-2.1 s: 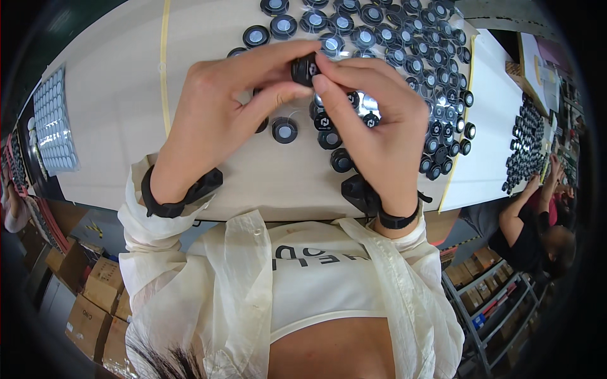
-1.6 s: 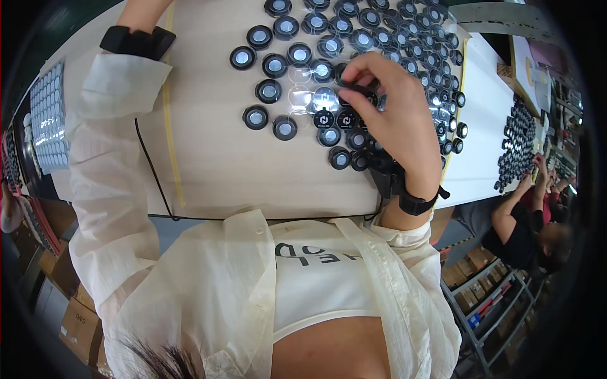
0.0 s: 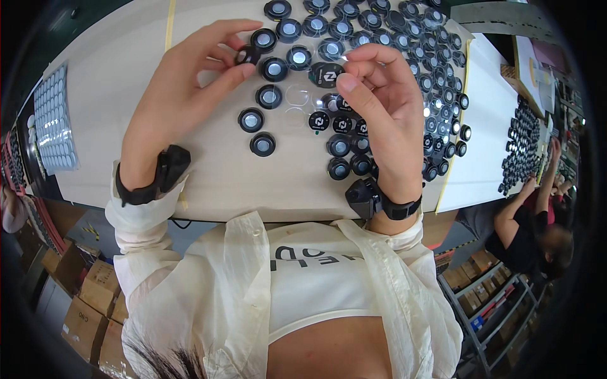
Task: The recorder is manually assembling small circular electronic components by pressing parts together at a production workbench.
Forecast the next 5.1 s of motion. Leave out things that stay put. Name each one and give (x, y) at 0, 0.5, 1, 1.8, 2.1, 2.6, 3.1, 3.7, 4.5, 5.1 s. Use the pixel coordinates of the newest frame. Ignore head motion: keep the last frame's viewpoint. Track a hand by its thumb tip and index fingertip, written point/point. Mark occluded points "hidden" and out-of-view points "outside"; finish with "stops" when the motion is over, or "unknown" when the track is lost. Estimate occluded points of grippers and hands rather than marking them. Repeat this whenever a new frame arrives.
round black component: (247, 57) (297, 67) (315, 78) (312, 75) (287, 21) hidden hidden hidden hidden hidden
round black component: (263, 144) (263, 144) (263, 144) (263, 144) (263, 144) (263, 144) (263, 144) (263, 144) (301, 93) (306, 93)
round black logo sticker: (327, 75) (329, 79) (321, 79) (316, 75) (290, 20) hidden hidden hidden hidden hidden
round black logo sticker: (319, 121) (319, 121) (319, 121) (319, 121) (319, 121) (319, 121) (314, 122) (333, 109) (315, 105) (310, 96)
clear plastic sticker sheet: (332, 104) (332, 104) (332, 104) (332, 104) (332, 104) (332, 104) (341, 71) (337, 77) stops
left hand: (246, 67)/(254, 35) (292, 89)/(311, 48) (299, 100)/(307, 54) (296, 96)/(306, 52) (280, 41)/(282, 0) (272, 15)/outside (302, 114)/(335, 68) (241, 116)/(252, 85) (291, 119)/(295, 65) (293, 117)/(293, 65)
right hand: (336, 86)/(345, 62) (340, 83)/(347, 64) (338, 84)/(342, 66) (331, 81)/(331, 69) (316, 86)/(307, 50) (337, 116)/(338, 99) (336, 117)/(332, 113) (358, 116)/(361, 104) (330, 103)/(336, 85) (325, 98)/(331, 81)

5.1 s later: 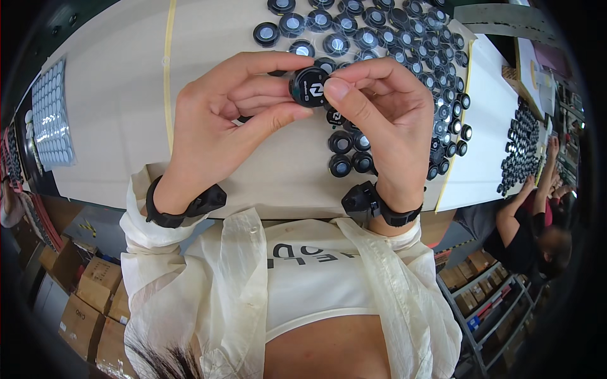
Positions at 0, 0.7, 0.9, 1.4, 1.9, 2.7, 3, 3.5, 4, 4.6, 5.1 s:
round black component: (309, 87) (305, 66) hidden hidden hidden hidden hidden hidden hidden hidden hidden
round black component: (245, 118) (245, 118) (245, 118) hidden hidden hidden hidden (234, 102) (313, 81) (329, 77) (325, 70)
round black logo sticker: (315, 89) (312, 65) hidden hidden hidden hidden hidden hidden hidden hidden hidden
round black logo sticker: (341, 94) (341, 94) (341, 94) (339, 95) (338, 96) (373, 92) (368, 84) (333, 87) (333, 82) (330, 79) (324, 71)
clear plastic sticker sheet: (340, 73) (340, 73) (340, 73) (340, 73) (350, 61) (315, 67) stops
left hand: (295, 112)/(296, 59) (295, 86)/(298, 40) outside (330, 76)/(358, 27) (325, 127)/(350, 55) (320, 108)/(340, 51) (277, 78)/(283, 61) (233, 124)/(219, 33) (296, 102)/outside (306, 93)/outside (307, 86)/outside
right hand: (329, 93)/(334, 76) (324, 81)/(323, 58) (362, 88)/(355, 57) (358, 99)/(362, 79) (350, 96)/(354, 88) (386, 100)/(395, 88) (378, 89)/(390, 75) (340, 97)/(352, 81) (343, 93)/(348, 68) (340, 91)/(346, 72) (332, 83)/(340, 70)

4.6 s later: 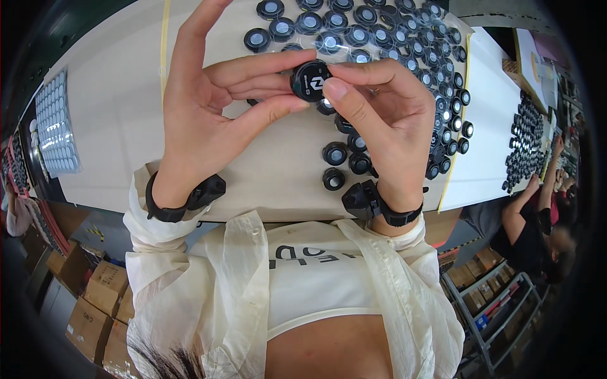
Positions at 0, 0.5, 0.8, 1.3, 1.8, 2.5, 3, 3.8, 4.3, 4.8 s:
round black component: (310, 81) (307, 74) (299, 52) hidden hidden hidden hidden hidden hidden hidden
round black component: (270, 9) (270, 9) (270, 9) (270, 9) (261, 3) (274, 130) (265, 81) (301, 75) (307, 80) (307, 78)
round black logo sticker: (315, 82) (310, 75) (302, 52) hidden hidden hidden hidden hidden hidden hidden
round black logo sticker: hidden hidden hidden hidden hidden (314, 86) (357, 79) (325, 85) (313, 81) (310, 79)
clear plastic sticker sheet: (334, 49) (334, 49) (334, 49) (334, 49) (334, 49) (317, 58) (334, 69) stops
left hand: (295, 97)/outside (296, 90)/outside (286, 68)/outside unknown
right hand: (327, 93)/(333, 74) (320, 85)/(328, 72) (317, 85)/(318, 54) (326, 81)/(323, 45) (319, 85)/(317, 49) (332, 90)/(334, 82) (356, 92)/(369, 75) (335, 85)/(340, 69) (326, 79)/(332, 68) (320, 79)/(328, 71)

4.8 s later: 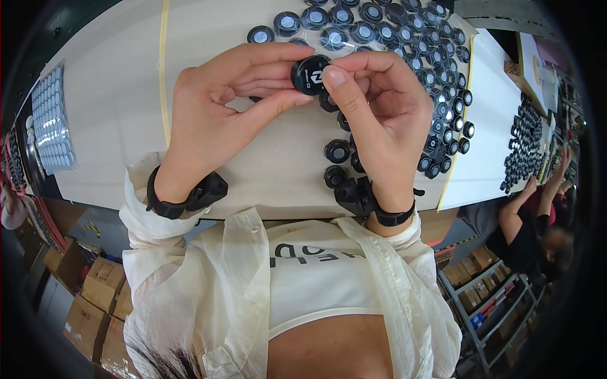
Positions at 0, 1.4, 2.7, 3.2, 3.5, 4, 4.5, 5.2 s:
round black component: (261, 36) (261, 36) (253, 34) (318, 72) (326, 73) (333, 72) (328, 70) hidden
round black logo sticker: hidden (354, 93) (327, 87) (338, 76) (333, 77) (335, 74) (329, 71) hidden
round black logo sticker: (348, 118) (348, 118) hidden hidden hidden hidden hidden (361, 114)
clear plastic sticker sheet: (337, 45) (345, 81) (329, 61) stops
left hand: (292, 98)/(297, 48) (327, 111)/(355, 62) (252, 56)/(279, 11) (313, 105)/(325, 43) (320, 100)/(321, 44) (318, 96)/(322, 42) (310, 92)/(319, 46) outside
right hand: (325, 76)/(333, 68) (363, 89)/(363, 78) (341, 90)/(345, 81) (352, 78)/(356, 63) (347, 83)/(352, 67) (347, 82)/(355, 66) (343, 78)/(345, 61) (369, 114)/(370, 96)

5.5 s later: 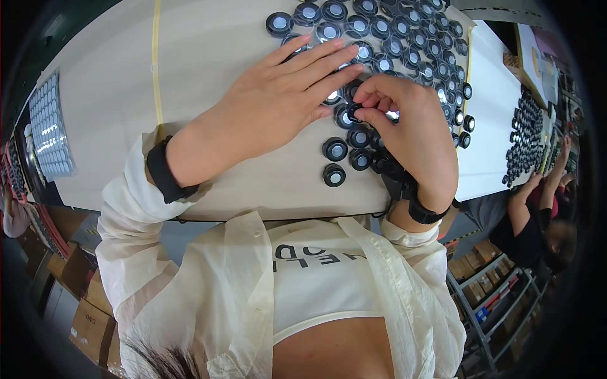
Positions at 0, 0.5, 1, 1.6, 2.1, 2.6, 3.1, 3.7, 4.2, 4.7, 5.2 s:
round black component: (335, 149) (335, 149) (332, 122) (327, 81) (332, 84) (329, 82) hidden hidden hidden hidden hidden
round black component: (334, 175) (334, 175) (334, 175) (334, 175) (334, 175) (334, 175) (334, 175) (334, 175) (334, 175) (332, 154) (330, 129)
round black logo sticker: (354, 112) (396, 123) (373, 87) (341, 82) (338, 86) (334, 82) hidden hidden hidden hidden hidden
round black logo sticker: hidden hidden hidden hidden hidden hidden hidden (384, 96) (383, 116) (413, 135) (382, 133)
clear plastic sticker sheet: (349, 83) (368, 74) (368, 74) (368, 74) (368, 74) (368, 74) (368, 74) (366, 94) (375, 85) (348, 83) (348, 83)
left hand: (322, 111)/(358, 71) (334, 122)/(368, 92) (318, 160)/(334, 135) (311, 108)/(312, 53) (314, 108)/(317, 54) (311, 100)/(321, 55) outside (355, 94)/(380, 58) (355, 93)/(386, 58) (336, 173)/(364, 153) (311, 160)/(333, 125)
right hand: (366, 108)/(367, 99) (399, 134)/(414, 124) (386, 93)/(390, 69) (354, 87)/(357, 65) (354, 89)/(353, 68) (346, 88)/(350, 70) (374, 93)/(381, 68) (396, 93)/(396, 77) (406, 119)/(405, 110) (419, 142)/(433, 127) (385, 143)/(395, 126)

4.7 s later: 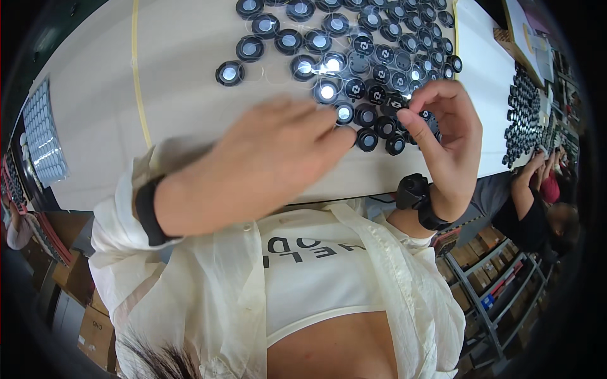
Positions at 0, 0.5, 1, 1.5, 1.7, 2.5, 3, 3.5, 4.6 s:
round black component: (310, 131) (303, 105) (304, 82) (304, 81) (303, 82) hidden hidden hidden hidden
round black component: (366, 139) (366, 139) (366, 139) (366, 139) (366, 139) (366, 139) (340, 135) (334, 118) (303, 65)
round black logo sticker: (396, 104) (356, 101) (312, 82) (310, 83) (308, 83) hidden hidden hidden hidden
round black logo sticker: (355, 90) (355, 90) (355, 90) (355, 90) (355, 90) (355, 90) (350, 87) (349, 89) (315, 64)
clear plastic sticker sheet: (337, 62) (337, 62) (337, 62) (337, 62) (337, 62) (337, 62) (337, 62) (341, 60) (322, 32)
left hand: (316, 152)/(343, 127) (286, 140)/(306, 100) (283, 106)/(298, 51) (281, 103)/(299, 53) (280, 105)/(300, 55) outside (323, 150)/(347, 127) (325, 141)/(335, 112) (283, 88)/(295, 37)
right hand: (403, 111)/(417, 93) (361, 112)/(370, 92) (333, 88)/(337, 70) (326, 86)/(328, 73) (323, 85)/(327, 74) (368, 82)/(370, 56) (360, 85)/(359, 73) (361, 83)/(360, 73) (334, 74)/(332, 52)

